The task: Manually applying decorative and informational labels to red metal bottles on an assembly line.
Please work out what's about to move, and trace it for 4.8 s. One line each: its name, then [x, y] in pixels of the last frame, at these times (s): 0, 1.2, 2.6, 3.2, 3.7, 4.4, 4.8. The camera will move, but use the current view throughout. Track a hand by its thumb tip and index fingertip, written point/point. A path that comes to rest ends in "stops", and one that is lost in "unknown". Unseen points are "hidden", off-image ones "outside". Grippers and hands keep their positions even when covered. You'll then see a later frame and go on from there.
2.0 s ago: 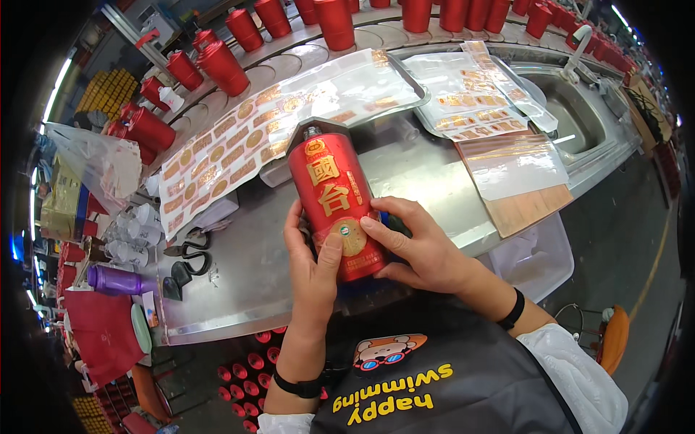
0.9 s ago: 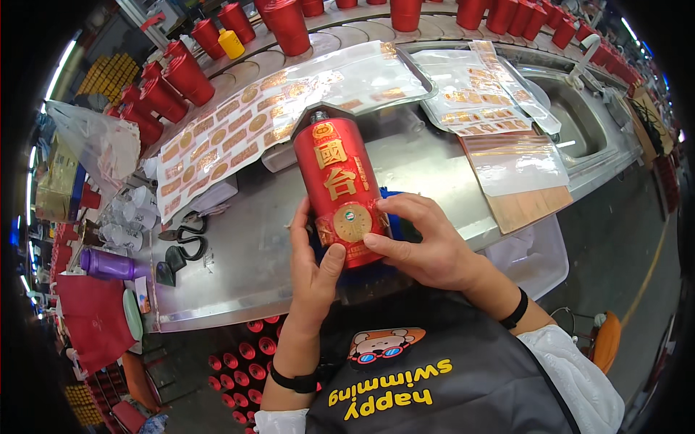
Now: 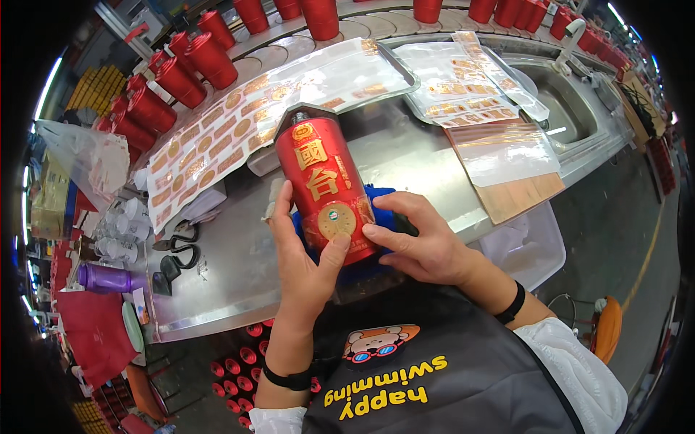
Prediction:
left hand: [343, 235]/[289, 186] [353, 257]/[304, 202] [349, 263]/[301, 210] [312, 237]/[314, 232] [306, 228]/[295, 229] [287, 230]/[282, 205] [312, 229]/[314, 227]
right hand: [386, 258]/[365, 230] [383, 252]/[356, 234] [385, 252]/[360, 227] [388, 250]/[360, 218] [386, 252]/[360, 216] [371, 263]/[349, 217] unknown

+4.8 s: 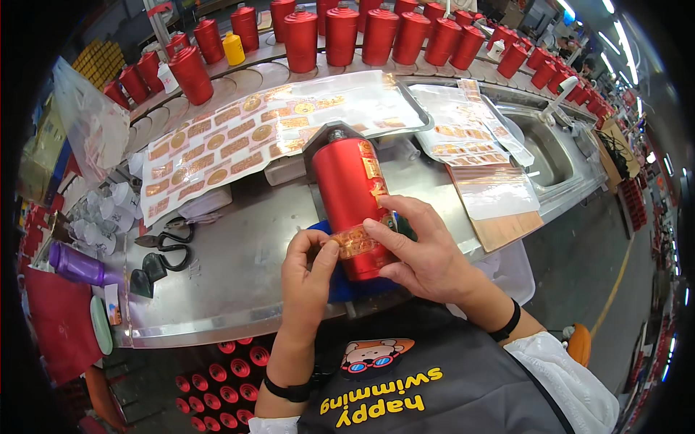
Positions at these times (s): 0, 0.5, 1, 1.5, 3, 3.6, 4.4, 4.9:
left hand: [332, 243]/[330, 242] [336, 242]/[334, 246] [333, 239]/[331, 246] [335, 238]/[334, 246] [331, 239]/[330, 246] [350, 232]/[322, 209] [337, 243]/[319, 217] [331, 254]/[321, 246]

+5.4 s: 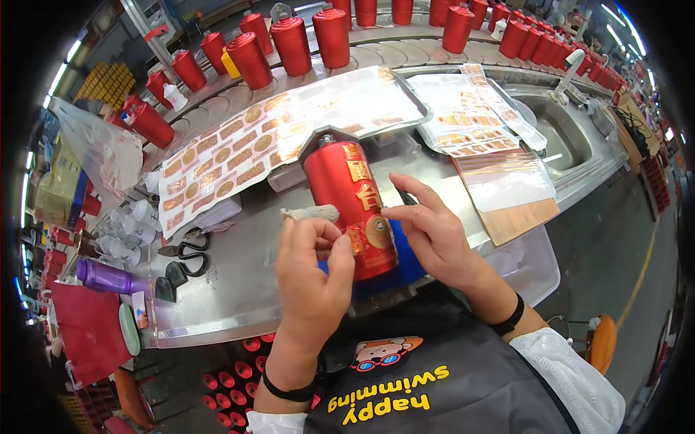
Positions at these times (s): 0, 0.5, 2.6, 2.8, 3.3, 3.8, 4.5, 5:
left hand: [340, 238]/[332, 238] [317, 243]/[313, 238] [367, 275]/[326, 233] [347, 253]/[331, 242] [339, 242]/[335, 246] [334, 241]/[338, 251] [331, 247]/[338, 257] [331, 250]/[334, 256]
right hand: [408, 225]/[388, 212] [400, 227]/[382, 212] [377, 223]/[381, 209] [371, 232]/[382, 209] [371, 232]/[382, 209] [367, 241]/[382, 208] stops

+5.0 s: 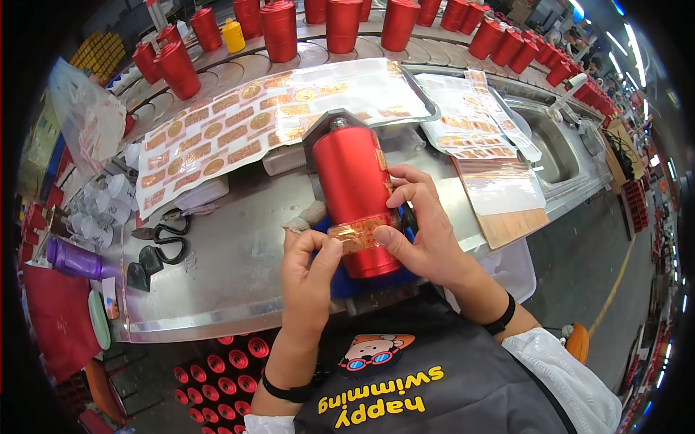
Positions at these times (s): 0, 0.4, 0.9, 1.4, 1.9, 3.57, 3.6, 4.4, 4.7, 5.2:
left hand: [332, 243]/[334, 249] [334, 246]/[332, 253] [365, 289]/[356, 259] [367, 288]/[361, 264] [380, 279]/[384, 256] [388, 277]/[351, 233] [380, 276]/[344, 232] [337, 237]/[328, 211] [339, 242]/[327, 213] [329, 250]/[314, 220]
right hand: [374, 234]/[393, 201] [373, 234]/[392, 201] [373, 236]/[392, 201] [381, 233]/[393, 203] [388, 224]/[393, 201] [391, 229]/[397, 206] [391, 230]/[397, 206] [395, 230]/[399, 205] [391, 232]/[395, 208] [391, 235]/[393, 206]

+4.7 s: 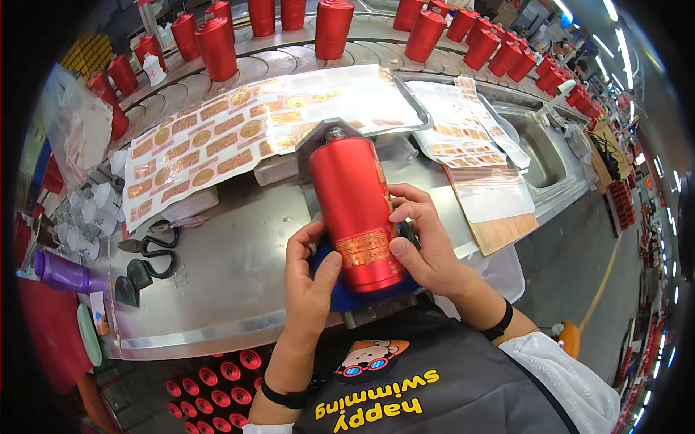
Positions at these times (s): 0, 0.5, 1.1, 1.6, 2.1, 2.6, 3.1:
gold decal strip with round medallion: [364, 248] [361, 248] [365, 244] [361, 243] [360, 245] [360, 245] [430, 236]
left hand: [335, 254]/[322, 224] [325, 263]/[309, 232] [306, 249]/[305, 221] [324, 251]/[313, 242] [309, 250]/[310, 252] [301, 252]/[305, 261] [381, 230]/[376, 241]
right hand: [389, 244]/[392, 220] [389, 247]/[390, 218] [413, 243]/[408, 212] [414, 248]/[407, 218] [416, 253]/[408, 222] [419, 255]/[410, 226] [422, 256]/[412, 230]

